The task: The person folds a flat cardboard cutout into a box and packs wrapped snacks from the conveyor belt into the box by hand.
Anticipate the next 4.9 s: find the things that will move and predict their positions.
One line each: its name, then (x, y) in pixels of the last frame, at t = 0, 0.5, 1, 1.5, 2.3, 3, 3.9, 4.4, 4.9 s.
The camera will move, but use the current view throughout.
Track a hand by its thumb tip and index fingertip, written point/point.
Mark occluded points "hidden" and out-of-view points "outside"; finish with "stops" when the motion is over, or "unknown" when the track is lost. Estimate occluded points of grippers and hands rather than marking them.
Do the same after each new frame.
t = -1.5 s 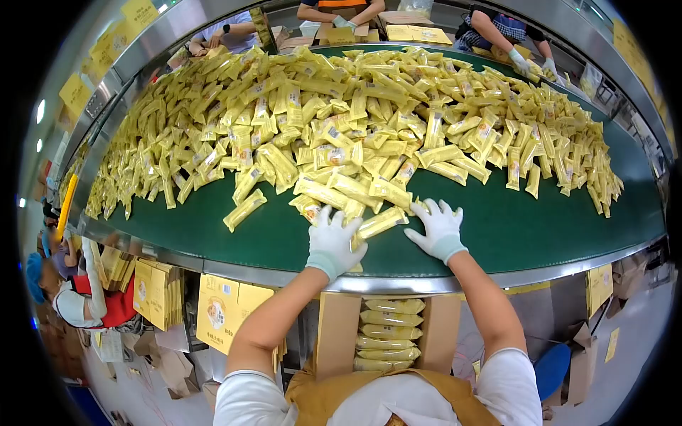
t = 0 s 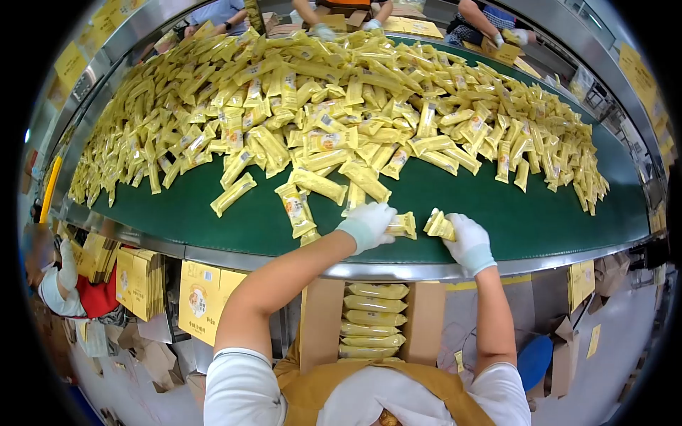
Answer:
open yellow cardboard box of snacks: (373, 324) (373, 324) (373, 324) (373, 324) (357, 336) (380, 242) outside outside outside
bunch of yellow wrapped snacks: (441, 226) (434, 244) (407, 311) hidden hidden hidden hidden hidden hidden
bunch of yellow wrapped snacks: (395, 225) (340, 232) (306, 211) (375, 334) (359, 351) hidden hidden hidden hidden
left hand: (391, 239)/(391, 218) (340, 247)/(340, 213) (311, 236)/(292, 193) (365, 358)/(382, 321) (364, 386)/(379, 349) (346, 297)/(297, 243) outside (294, 300)/(266, 283) (266, 309)/(271, 295)
right hand: (446, 237)/(447, 221) (430, 263)/(441, 232) (418, 336)/(419, 299) (353, 373)/(336, 365) (376, 297)/(384, 285) (457, 257)/(457, 268) outside (406, 303)/(423, 287) (418, 315)/(441, 293)

